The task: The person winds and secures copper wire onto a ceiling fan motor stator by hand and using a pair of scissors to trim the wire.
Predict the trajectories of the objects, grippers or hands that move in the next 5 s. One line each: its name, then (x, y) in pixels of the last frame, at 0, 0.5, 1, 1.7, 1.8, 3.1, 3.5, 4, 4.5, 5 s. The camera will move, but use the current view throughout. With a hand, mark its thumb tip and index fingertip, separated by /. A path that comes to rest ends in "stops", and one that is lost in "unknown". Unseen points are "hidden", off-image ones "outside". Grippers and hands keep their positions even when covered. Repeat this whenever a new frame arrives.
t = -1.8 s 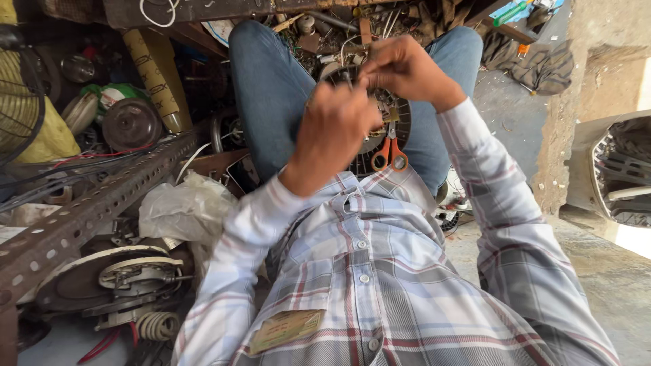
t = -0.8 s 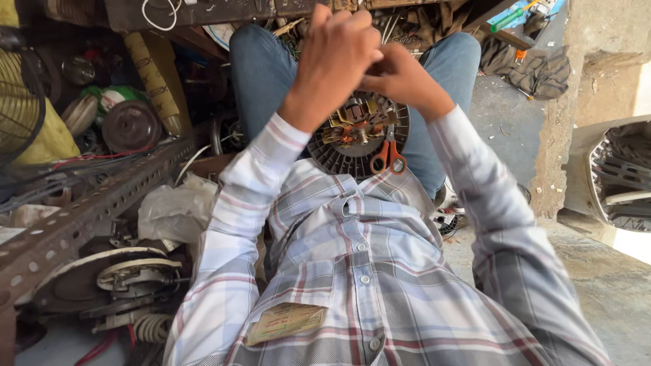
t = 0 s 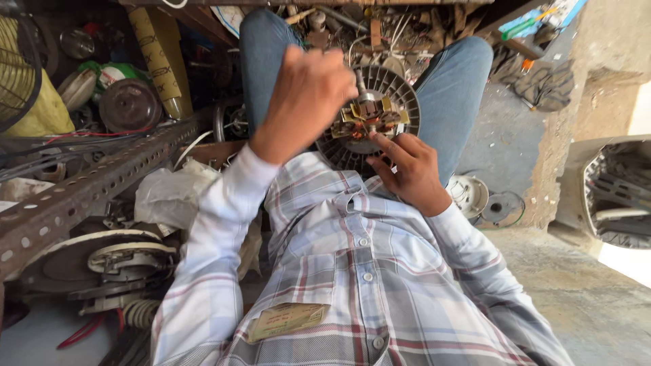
thin copper wire: (277, 46) (293, 67) (289, 93) (297, 73) (298, 74) (290, 110) (294, 102) (299, 93) hidden hidden
fan motor stator with shaft: (368, 116) (388, 114) (369, 115) (376, 105) (370, 110) (366, 117) (366, 117) (366, 115) (367, 114) (372, 115)
left hand: (354, 91)/(338, 94) (391, 75)/(382, 79) (360, 155)/(352, 159) (383, 119)/(379, 128) (379, 143)/(376, 151) (358, 165)/(358, 163) (343, 42)/(338, 49) (376, 158)/(373, 162) (357, 64)/(346, 69) (382, 58)/(376, 61)
right hand: (369, 161)/(371, 134) (372, 78)/(373, 70) (372, 159)/(366, 136) (381, 88)/(377, 84) (387, 98)/(381, 93) (380, 147)/(376, 133) (385, 125)/(404, 130) (392, 98)/(384, 91) (374, 157)/(373, 136) (367, 84)/(370, 76)

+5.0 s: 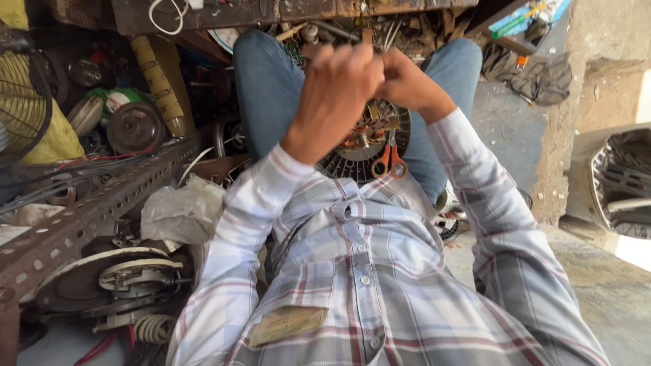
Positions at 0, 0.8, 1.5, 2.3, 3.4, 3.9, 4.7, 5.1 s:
left hand: (373, 70)/(367, 72) (373, 139)/(358, 103) (369, 136)/(344, 98) (351, 59)/(355, 43) (348, 142)/(340, 143) (377, 63)/(359, 55) (346, 104)/(332, 111) (374, 50)/(363, 57)
right hand: (362, 94)/(364, 86) (359, 103)/(359, 97) (365, 102)/(365, 96) (353, 102)/(352, 97) (369, 164)/(371, 143) (365, 98)/(365, 89) (367, 166)/(363, 139) (360, 83)/(361, 76)

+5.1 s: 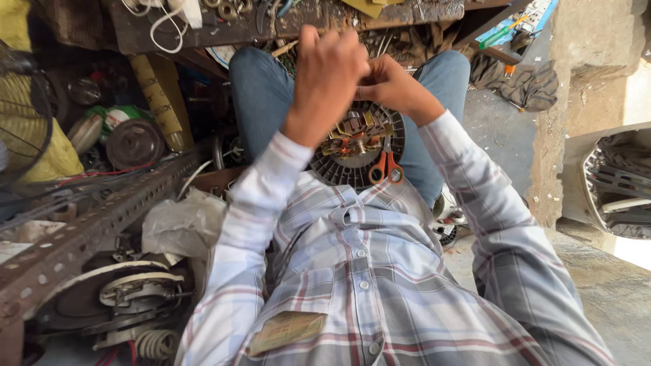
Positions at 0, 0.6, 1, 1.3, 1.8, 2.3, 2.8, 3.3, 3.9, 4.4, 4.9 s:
thin copper wire: (267, 90) (270, 100) (280, 96) (288, 93) (262, 115) (257, 140) (241, 153) (262, 142) (266, 123) stops
fan motor stator with shaft: (356, 132) (359, 127) (353, 133) (361, 123) (351, 151) (366, 175) (363, 178) (365, 174) (358, 167) (356, 149) (361, 154)
left hand: (362, 60)/(352, 67) (342, 151)/(338, 154) (358, 61)/(345, 64) (363, 140)/(363, 135) (345, 178)/(342, 179) (339, 186)/(337, 188) (339, 193)/(328, 201) (342, 193)/(336, 196) (355, 192)/(350, 192) (356, 191)/(348, 192) (362, 195)/(353, 194)
right hand: (351, 92)/(352, 86) (368, 163)/(360, 144) (365, 99)/(368, 91) (361, 112)/(356, 109) (372, 140)/(378, 123) (357, 171)/(372, 165) (365, 148)/(361, 143) (372, 152)/(367, 142) (365, 163)/(364, 146) (366, 163)/(363, 129) (353, 167)/(355, 138)

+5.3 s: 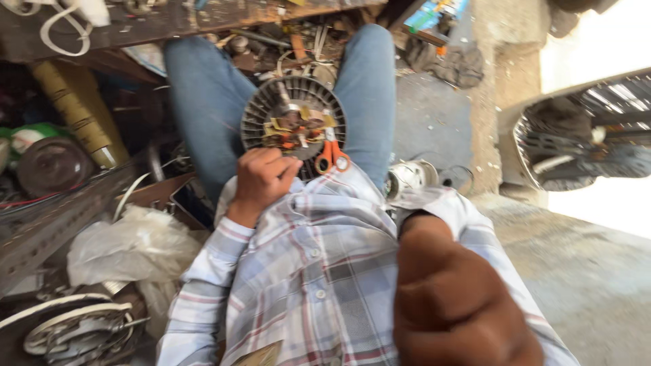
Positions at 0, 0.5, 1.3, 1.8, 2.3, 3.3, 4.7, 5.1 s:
thin copper wire: (219, 112) (205, 116) (199, 110) (204, 115) (206, 118) (208, 112) hidden hidden
fan motor stator with shaft: (293, 126) (285, 128) (284, 125) (295, 123) (295, 123) (298, 122) (299, 121) (310, 118)
left hand: (299, 162)/(291, 165) (302, 170)/(291, 163) (302, 171)/(293, 166) (301, 170)/(295, 163) (299, 167)/(295, 166) (304, 175)/(298, 173) (280, 80)/(270, 81) (294, 72)/(293, 78)
right hand: (369, 322)/(402, 299) (297, 135)/(292, 129) (296, 153)/(281, 143) (346, 110)/(347, 110) (332, 149)/(325, 137) (293, 152)/(302, 152) (312, 145)/(314, 130) (296, 82)/(283, 71)

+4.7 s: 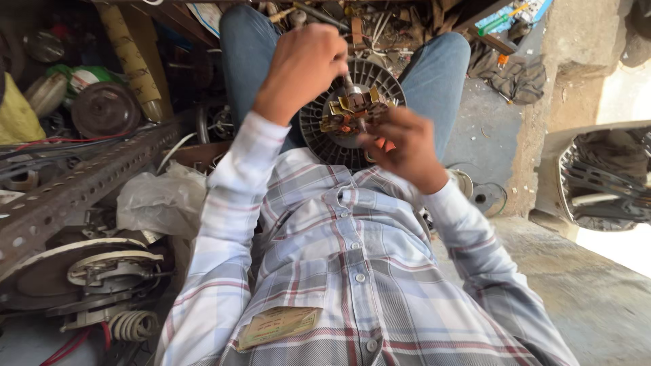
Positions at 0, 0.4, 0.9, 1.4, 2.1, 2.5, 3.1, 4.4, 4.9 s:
thin copper wire: hidden hidden (270, 76) (268, 63) (265, 46) hidden hidden (279, 79) (267, 72)
left hand: (346, 66)/(335, 64) (366, 60)/(364, 66) (341, 143)/(328, 147) (347, 24)/(337, 26) (342, 98)/(327, 101) (342, 42)/(334, 37) (353, 45)/(335, 41) (366, 144)/(367, 119) (336, 129)/(333, 133)
right hand: (364, 137)/(372, 123) (361, 70)/(351, 57) (367, 139)/(362, 119) (364, 79)/(371, 81) (368, 144)/(363, 121) (372, 73)/(388, 76) (370, 90)/(392, 73) (368, 86)/(361, 79) (363, 148)/(363, 123)

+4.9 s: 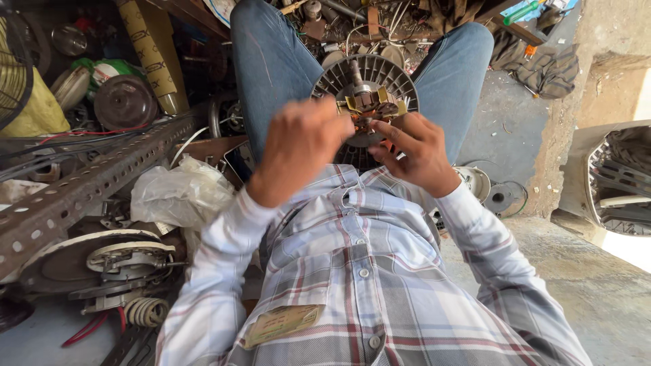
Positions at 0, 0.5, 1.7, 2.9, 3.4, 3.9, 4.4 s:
thin copper wire: (273, 71) hidden (291, 54) (293, 64) (269, 38) (293, 60) (269, 31)
fan motor stator with shaft: (366, 108) (362, 109) (384, 109) (362, 105) (365, 112) (376, 101) (365, 110)
left hand: (343, 130)/(340, 133) (382, 19)/(368, 18) (386, 77)/(374, 79) (369, 134)/(363, 141) (354, 66)/(340, 66) (377, 118)/(366, 125) (342, 62)/(334, 67)
right hand: (372, 148)/(373, 123) (364, 70)/(360, 58) (371, 77)/(365, 69) (375, 82)/(371, 78) (372, 151)/(369, 129) (374, 83)/(370, 75) (373, 147)/(367, 121)

